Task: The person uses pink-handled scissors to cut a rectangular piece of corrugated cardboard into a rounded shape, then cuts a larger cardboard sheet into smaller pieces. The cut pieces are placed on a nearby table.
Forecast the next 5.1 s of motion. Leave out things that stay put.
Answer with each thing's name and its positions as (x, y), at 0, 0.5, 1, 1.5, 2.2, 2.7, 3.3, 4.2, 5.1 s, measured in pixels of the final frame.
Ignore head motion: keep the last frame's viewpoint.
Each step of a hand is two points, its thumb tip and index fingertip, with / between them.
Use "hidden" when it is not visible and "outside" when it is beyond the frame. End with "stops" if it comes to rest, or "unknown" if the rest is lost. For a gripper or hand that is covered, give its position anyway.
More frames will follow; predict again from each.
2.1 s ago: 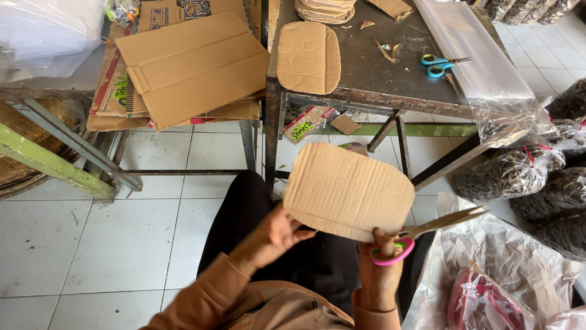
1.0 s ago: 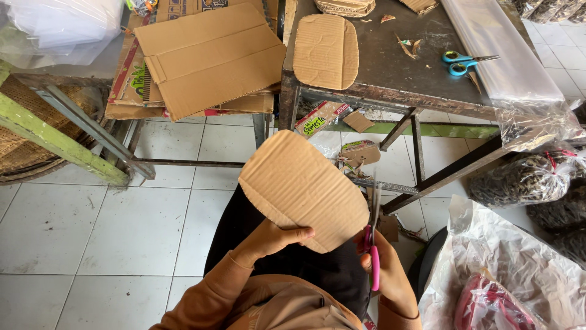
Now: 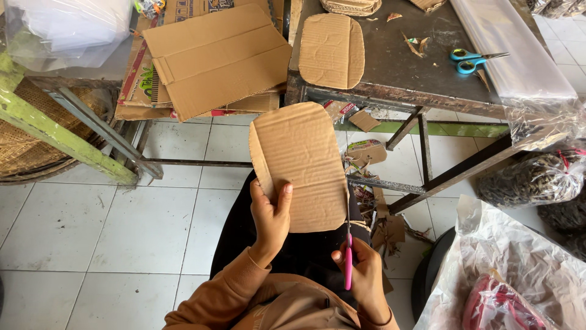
pink-handled scissors: (349, 237) (366, 236) (385, 222) (372, 232) (343, 231) (312, 242) (385, 235) (343, 246) (315, 254)
rounded cardboard piece: (299, 168) (332, 188) (322, 35) (344, 46) stops
large plain cardboard sheet: (220, 60) (220, 60) (220, 60) (220, 60) (174, 73) (18, 100) (294, 116) (224, 102) (189, 119)
left hand: (288, 185)/(277, 181) (309, 198)/(296, 191) (302, 31)/(294, 26) (189, 77)/(146, 74) (174, 118)/(180, 107) (193, 176)/(180, 162) (318, 228)/(318, 225) (276, 201)/(279, 196) (270, 202)/(272, 199)
right hand: (331, 249)/(344, 258) (350, 240)/(351, 252) (376, 232)/(362, 235) (363, 240)/(353, 246) (331, 245)/(325, 249) (298, 264)/(300, 262) (350, 236)/(351, 225) (339, 259)/(320, 249) (308, 286)/(304, 265)

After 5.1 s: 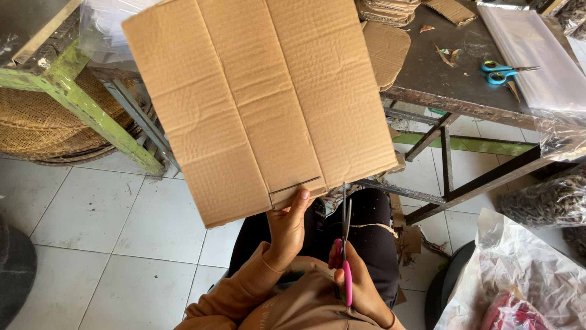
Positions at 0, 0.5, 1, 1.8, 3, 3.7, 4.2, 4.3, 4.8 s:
pink-handled scissors: (344, 246) (377, 249) (366, 248) (351, 231) (358, 263) (353, 251) (358, 238) (369, 232) (375, 229)
large plain cardboard sheet: (261, 103) (264, 91) (269, 94) (294, 88) (320, 103) (338, 109) (354, 102) (377, 105) (380, 120)
left hand: (307, 192)/(308, 189) (316, 202)/(316, 199) (313, 197)/(316, 189) (319, 199)/(321, 195) (337, 237)/(337, 244) (331, 227)/(333, 227) (339, 214)/(344, 216) (348, 214)/(350, 213) (354, 219)/(359, 216)
right hand: (339, 273)/(331, 256) (365, 276)/(353, 249) (359, 269)/(344, 256) (351, 257)/(334, 238) (340, 283)/(336, 253) (346, 272)/(334, 254) (351, 253)/(340, 253) (368, 244)/(346, 241) (369, 237)/(353, 239)

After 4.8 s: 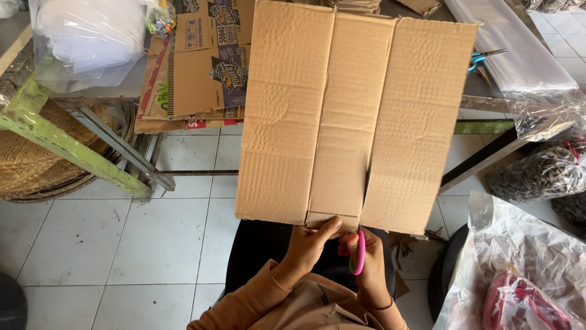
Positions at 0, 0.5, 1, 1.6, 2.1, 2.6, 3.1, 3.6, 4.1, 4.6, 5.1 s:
pink-handled scissors: (361, 227) (367, 224) (361, 209) (347, 249) (343, 231) (376, 206) (375, 212) (377, 217) (386, 210) stops
large plain cardboard sheet: (350, 119) (359, 130) (352, 135) (280, 95) (319, 120) (364, 145) (366, 142) (371, 148) (373, 164) (375, 156) (378, 156)
left hand: (337, 221)/(341, 218) (338, 232)/(339, 223) (331, 226)/(329, 214) (274, 183)/(274, 175) (287, 209)/(286, 191) (322, 241)/(322, 226) (327, 255)/(328, 242) (325, 253)/(325, 239) (329, 260)/(330, 249) (326, 257)/(327, 244) (326, 258)/(327, 245)
right hand: (354, 237)/(341, 239) (363, 230)/(346, 222) (361, 218)/(344, 213) (377, 268)/(336, 291) (365, 250)/(327, 264) (388, 228)/(348, 207) (371, 228)/(352, 228) (369, 229)/(356, 242) (390, 218)/(373, 232) (375, 218)/(366, 232) (375, 220)/(363, 223)

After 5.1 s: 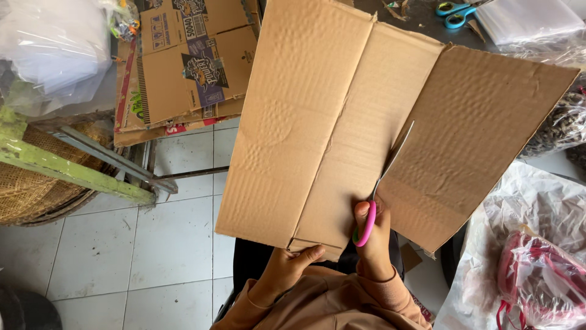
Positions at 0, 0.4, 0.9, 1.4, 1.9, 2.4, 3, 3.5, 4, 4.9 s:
pink-handled scissors: (375, 191) (376, 196) (382, 150) (459, 10) outside outside outside outside outside (386, 177)
large plain cardboard sheet: (362, 133) (359, 134) (348, 108) outside outside outside outside outside outside (288, 87)
rectangular cardboard strip: hidden hidden hidden outside outside outside outside outside (488, 9) (488, 9)
left hand: (320, 247)/(320, 233) (319, 249)/(321, 238) (315, 225)/(314, 211) (384, 108)/(381, 91) (437, 39)/(433, 27) (426, 19)/(427, 11) (425, 21)/(423, 14) (427, 13)/(428, 15) (402, 25)/(401, 17) (338, 189)/(337, 182)
right hand: (363, 203)/(354, 207) (371, 210)/(360, 218) (377, 163)/(365, 172) (453, 5)/(431, 46) outside outside outside outside outside (357, 193)/(360, 185)

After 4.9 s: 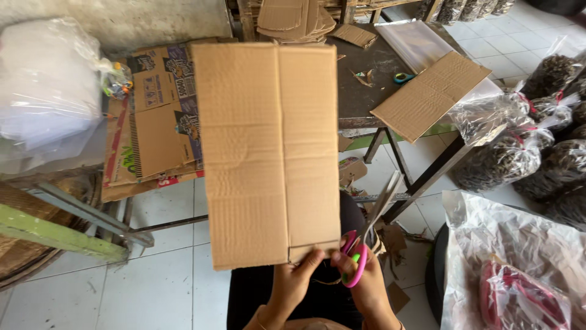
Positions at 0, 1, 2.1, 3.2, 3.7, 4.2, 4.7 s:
pink-handled scissors: (363, 238) (407, 262) (365, 250) (341, 238) (393, 252) (364, 225) (331, 225)
large plain cardboard sheet: (270, 154) (302, 163) (238, 178) (262, 197) (207, 186) (166, 212) (181, 195)
small cardboard scrap: hidden hidden hidden hidden (323, 203) (328, 216) (314, 216)
left hand: (319, 252)/(318, 244) (323, 298)/(339, 293) (314, 288)/(295, 267) (317, 288)/(297, 262) (293, 249)/(308, 226) (307, 258)/(299, 239) (309, 263)/(304, 246)
right hand: (337, 254)/(339, 246) (366, 287)/(358, 274) (337, 264)/(343, 255) (323, 262)/(326, 247) (347, 260)/(356, 252) (325, 244)/(335, 236) (311, 249)/(314, 236)

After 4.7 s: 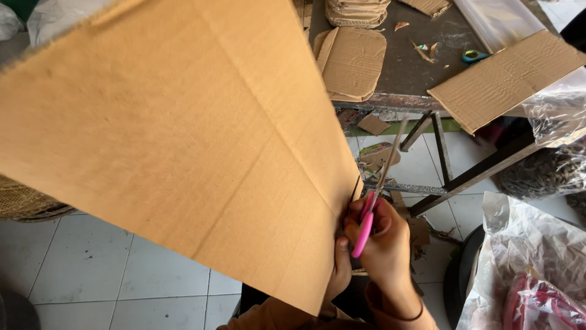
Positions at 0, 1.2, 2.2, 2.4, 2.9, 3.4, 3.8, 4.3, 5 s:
pink-handled scissors: (374, 202) (459, 233) (380, 253) (393, 251) (447, 239) (433, 249) (427, 244) (337, 284) (343, 273)
large plain cardboard sheet: (224, 151) (237, 114) (282, 95) (289, 92) (333, 129) (344, 166) (338, 174) (291, 129) (334, 167)
small cardboard scrap: (357, 191) (421, 235) hidden hidden hidden hidden hidden hidden hidden
left hand: (345, 238)/(341, 220) (276, 192)/(282, 174) (295, 203)/(301, 192) (294, 207)/(300, 202) (319, 231)/(319, 248) (247, 191)/(252, 168) (340, 254)/(332, 251) (297, 196)/(296, 179) (320, 222)/(321, 212)
right hand: (349, 223)/(354, 211) (430, 246)/(435, 241) (369, 286)/(351, 253) (367, 272)/(361, 250) (420, 252)/(398, 232) (414, 233)/(415, 229) (404, 225)/(407, 224) (331, 313)/(323, 286) (336, 300)/(333, 281)

